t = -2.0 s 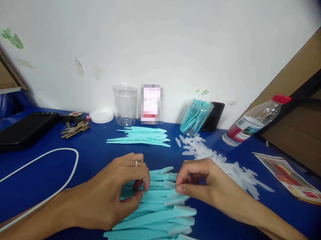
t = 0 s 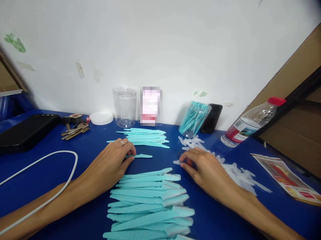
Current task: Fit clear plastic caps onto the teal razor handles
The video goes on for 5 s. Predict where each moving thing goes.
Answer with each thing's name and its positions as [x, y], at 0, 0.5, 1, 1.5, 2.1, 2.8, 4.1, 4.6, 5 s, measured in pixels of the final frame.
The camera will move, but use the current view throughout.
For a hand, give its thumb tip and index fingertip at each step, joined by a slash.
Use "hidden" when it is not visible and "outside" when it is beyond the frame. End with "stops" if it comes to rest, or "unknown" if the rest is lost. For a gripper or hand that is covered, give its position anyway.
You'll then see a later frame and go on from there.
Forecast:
teal razor handle: [132, 157] [130, 156] [137, 155] [143, 169] [145, 170] [146, 175] [147, 181] [147, 181] [148, 185]
clear plastic cap: [177, 163] [178, 162] [179, 157] [178, 161] [177, 164] [178, 170] [180, 178] [180, 180] [178, 187]
left hand: [133, 154]/[133, 159] [133, 156]/[129, 159] [140, 154]/[142, 155] [146, 167]/[153, 171] [144, 168]/[153, 172] [133, 172]/[154, 172] [131, 182]/[153, 182] [132, 182]/[155, 184] [132, 184]/[156, 186]
right hand: [184, 162]/[180, 165] [185, 162]/[183, 166] [182, 153]/[184, 159] [178, 163]/[180, 161] [177, 165]/[180, 167] [191, 173]/[184, 178] [194, 178]/[188, 187] [191, 178]/[187, 189] [193, 186]/[188, 201]

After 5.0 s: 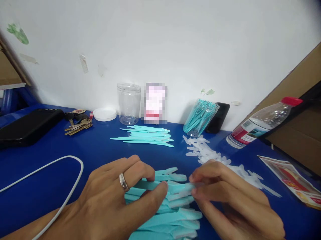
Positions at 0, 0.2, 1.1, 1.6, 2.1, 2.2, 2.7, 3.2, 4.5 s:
teal razor handle: [154, 186] [154, 187] [156, 185] [154, 179] [151, 180] [151, 180] [151, 180] [151, 180] hidden
clear plastic cap: [185, 189] [183, 189] [182, 185] [178, 178] [177, 178] [177, 178] [177, 178] [177, 178] hidden
teal razor handle: hidden hidden hidden [149, 143] [149, 143] [149, 143] [143, 146] [140, 157] [153, 169]
clear plastic cap: hidden hidden hidden hidden [192, 154] [192, 154] [188, 158] [188, 158] [184, 166]
left hand: [138, 184]/[163, 187] [142, 184]/[163, 189] [152, 187]/[161, 195] [151, 176]/[165, 177] [142, 158]/[151, 156] [136, 151]/[145, 147] [136, 151]/[145, 147] [137, 154]/[140, 158] [147, 166]/[154, 172]
right hand: [203, 189]/[200, 206] [200, 189]/[193, 204] [184, 186]/[182, 188] [181, 179]/[177, 182] [200, 150]/[196, 155] [201, 145]/[194, 141] [193, 160]/[183, 156] [191, 159]/[184, 153] [182, 166]/[181, 176]

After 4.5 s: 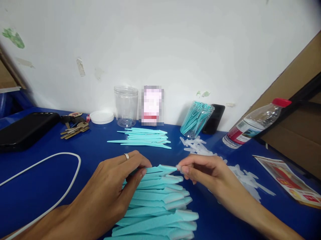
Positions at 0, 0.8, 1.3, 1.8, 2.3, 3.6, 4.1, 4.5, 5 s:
teal razor handle: [149, 171] [158, 181] [161, 182] [165, 172] [162, 171] [149, 162] [149, 163] stops
clear plastic cap: [180, 167] [191, 182] [187, 183] [192, 171] [190, 170] [173, 158] [172, 161] [171, 162] [171, 165]
left hand: [144, 168]/[151, 174] [139, 182]/[156, 186] [144, 188]/[159, 185] [148, 175]/[155, 165] [145, 172]/[154, 178] [141, 166]/[157, 166] unknown
right hand: [179, 167]/[178, 177] [184, 182]/[179, 182] [190, 182]/[186, 185] [197, 173]/[194, 175] [194, 172]/[191, 174] [204, 136]/[205, 129] [217, 139]/[219, 134] [223, 140]/[226, 135] [186, 164]/[177, 161]

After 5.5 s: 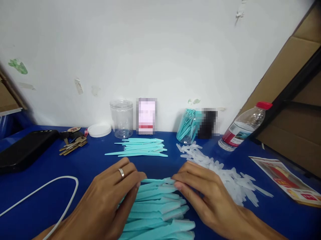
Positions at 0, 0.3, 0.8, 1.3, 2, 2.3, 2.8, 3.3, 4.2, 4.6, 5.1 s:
teal razor handle: [126, 153] [126, 153] [132, 153] [129, 161] [147, 178] [146, 180] [145, 178] [148, 181] [149, 196] [151, 195] [148, 189]
clear plastic cap: hidden hidden [186, 156] [185, 156] [178, 173] [178, 171] [176, 175] [171, 179] [171, 197] [172, 194] [169, 186]
left hand: [135, 183]/[149, 183] [138, 179]/[145, 180] [128, 162]/[134, 153] [128, 160]/[128, 163] [134, 183]/[150, 175] [125, 189]/[151, 177] [127, 183]/[150, 174] [131, 187]/[151, 178] [149, 218]/[161, 196] [141, 198]/[156, 194] [144, 194]/[156, 193]
right hand: [178, 183]/[172, 192] [181, 175]/[173, 171] [191, 158]/[184, 154] [190, 158]/[189, 163] [178, 169]/[181, 167] [178, 165]/[186, 172] [175, 176]/[174, 177] [175, 177]/[167, 177] [174, 203]/[174, 201] [170, 208]/[176, 194] [171, 182]/[177, 193]

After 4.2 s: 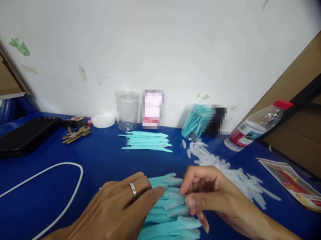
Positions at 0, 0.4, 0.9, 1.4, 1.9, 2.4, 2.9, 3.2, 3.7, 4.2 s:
teal razor handle: [155, 191] [156, 191] [154, 184] [155, 183] hidden hidden hidden hidden hidden hidden
clear plastic cap: [178, 194] [178, 191] [175, 182] [178, 182] hidden hidden hidden hidden hidden hidden
teal razor handle: [147, 148] [147, 148] [147, 148] [147, 148] [147, 148] [147, 148] [148, 150] [144, 156] [150, 156] [153, 161]
clear plastic cap: [189, 153] [189, 153] [189, 153] [189, 153] [189, 153] [188, 153] [188, 163] [187, 164] [186, 158] [188, 159]
left hand: [158, 217]/[169, 193] [147, 193]/[163, 190] [151, 190]/[164, 189] [169, 220]/[167, 231] [169, 225]/[163, 231] [169, 220]/[168, 229] [135, 155]/[140, 149] [135, 156]/[134, 158] [138, 154]/[142, 150] [145, 163]/[146, 162]
right hand: [184, 202]/[182, 199] [179, 207]/[184, 192] [180, 179]/[184, 190] [191, 157]/[191, 168] [204, 143]/[206, 154] [192, 159]/[188, 158] [191, 165]/[188, 164] [192, 165]/[189, 168] [188, 157]/[188, 164] [191, 160]/[194, 159]

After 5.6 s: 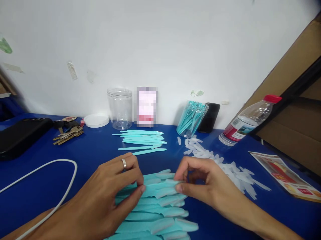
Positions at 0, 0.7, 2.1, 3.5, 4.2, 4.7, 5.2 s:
teal razor handle: [145, 152] [145, 153] [145, 169] [152, 187] [145, 180] stops
clear plastic cap: [187, 143] [188, 143] [183, 162] [179, 181] [169, 175] stops
teal razor handle: [136, 148] [136, 148] [136, 148] [136, 148] [136, 148] [138, 154] [138, 155]
clear plastic cap: [179, 141] [179, 141] [179, 141] [179, 141] [179, 141] [179, 142] [175, 163]
left hand: [141, 178]/[142, 191] [133, 158]/[139, 160] [137, 169]/[147, 169] [140, 188]/[154, 180] [135, 167]/[140, 172] [130, 157]/[136, 154] [129, 157]/[128, 161]
right hand: [172, 188]/[178, 185] [195, 145]/[189, 146] [177, 168]/[181, 163] [168, 189]/[175, 183] [176, 171]/[176, 175] [184, 155]/[174, 140] [178, 162]/[178, 162]

